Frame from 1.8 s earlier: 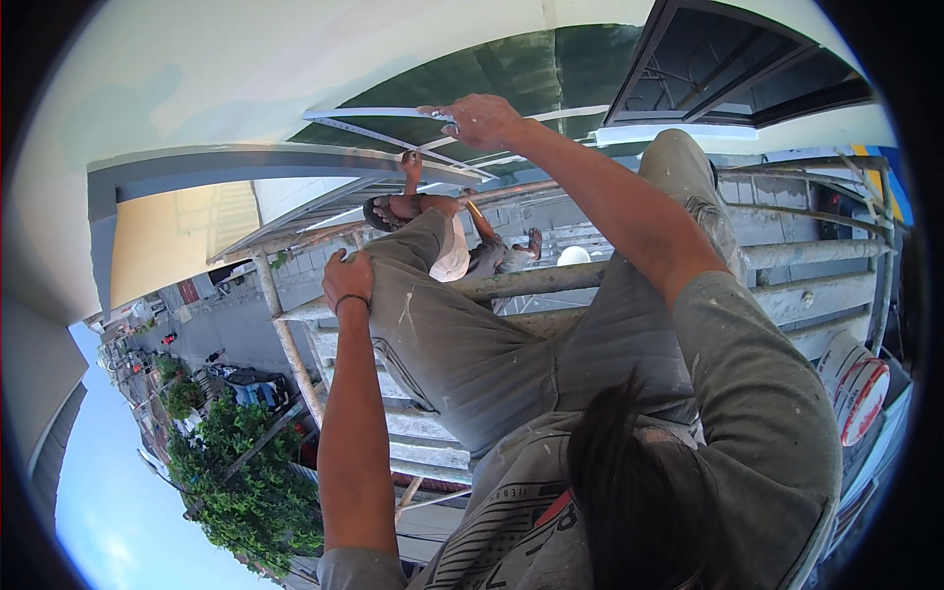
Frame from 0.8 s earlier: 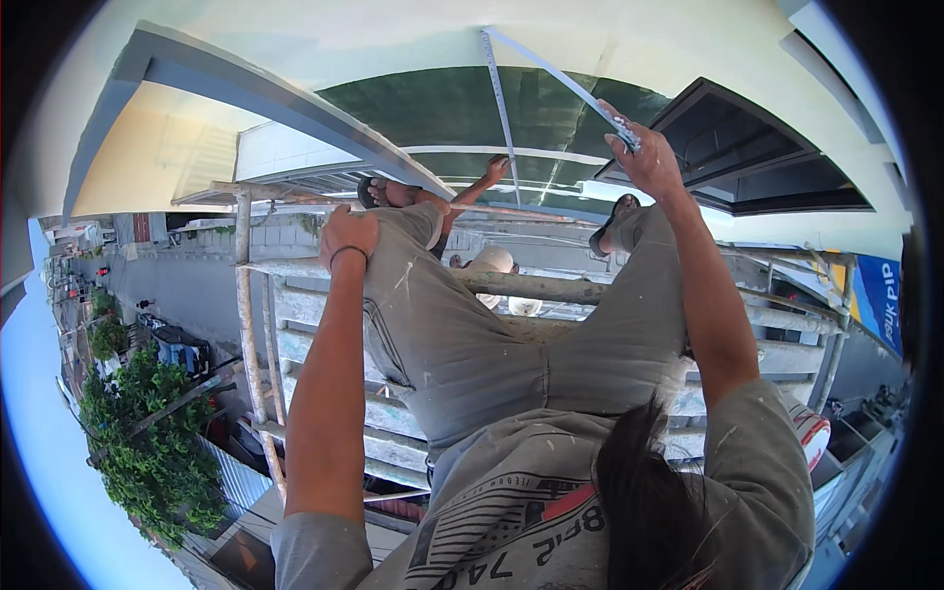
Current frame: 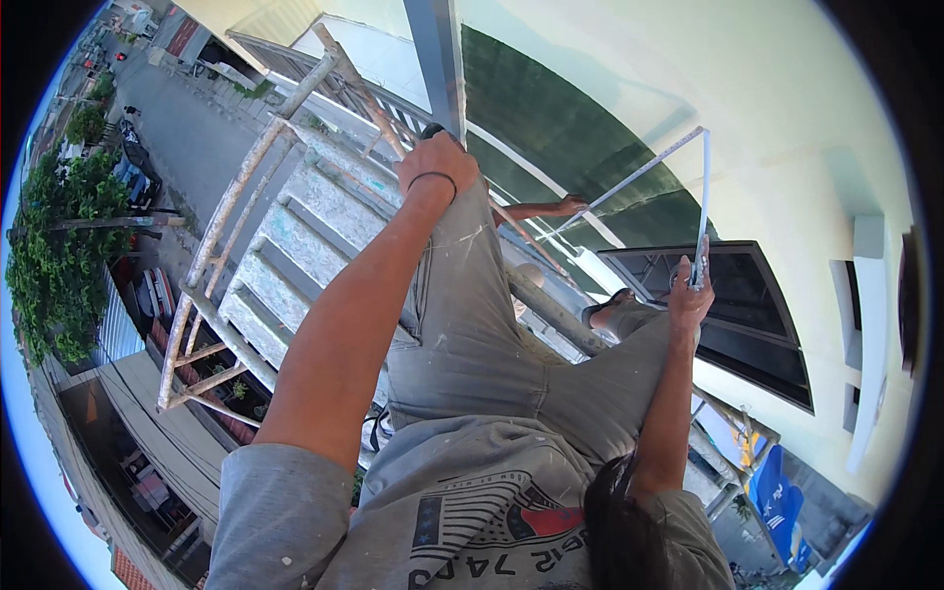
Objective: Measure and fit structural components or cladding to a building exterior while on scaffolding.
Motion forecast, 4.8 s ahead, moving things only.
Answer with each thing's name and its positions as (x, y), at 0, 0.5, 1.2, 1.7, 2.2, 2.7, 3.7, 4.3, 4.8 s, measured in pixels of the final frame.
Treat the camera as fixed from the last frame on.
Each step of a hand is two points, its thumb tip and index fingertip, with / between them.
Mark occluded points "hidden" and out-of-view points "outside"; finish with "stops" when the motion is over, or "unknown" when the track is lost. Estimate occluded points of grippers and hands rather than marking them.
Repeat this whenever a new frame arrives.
left hand: (460, 155)/(450, 151) (461, 156)/(451, 153) (468, 150)/(452, 147) (459, 156)/(440, 138) (456, 155)/(437, 137) unknown

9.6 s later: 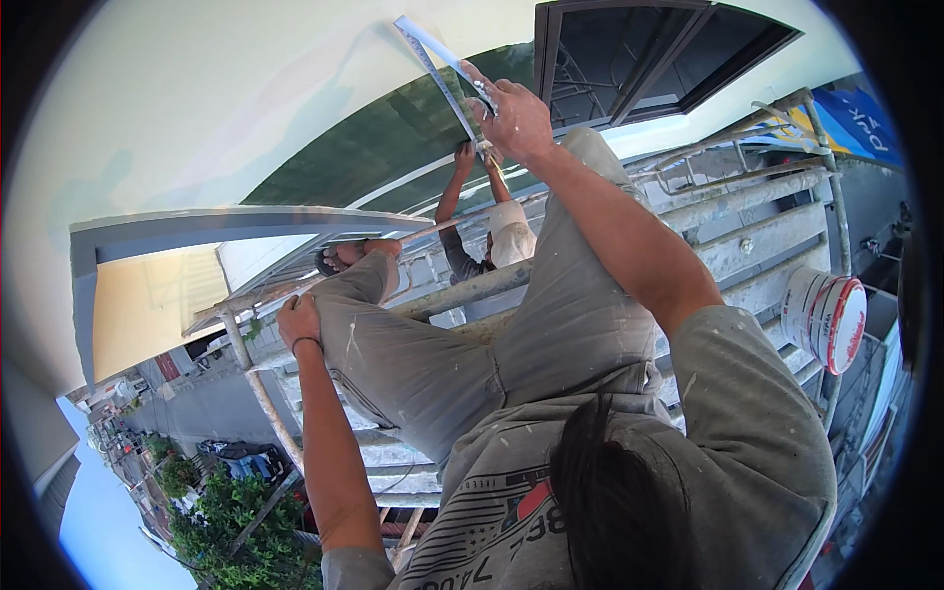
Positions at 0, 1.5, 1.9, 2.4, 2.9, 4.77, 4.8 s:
metal tape measure: (485, 99) (491, 116) (484, 128) (490, 125) stops
left hand: (305, 294)/(295, 296) (134, 493)/(87, 383) (106, 503)/(39, 392) unknown
right hand: (476, 104)/(466, 66) (471, 116)/(451, 80) (469, 128)/(451, 92) (475, 127)/(457, 89) (477, 128)/(459, 90) (475, 125)/(469, 96) (474, 125)/(469, 99)

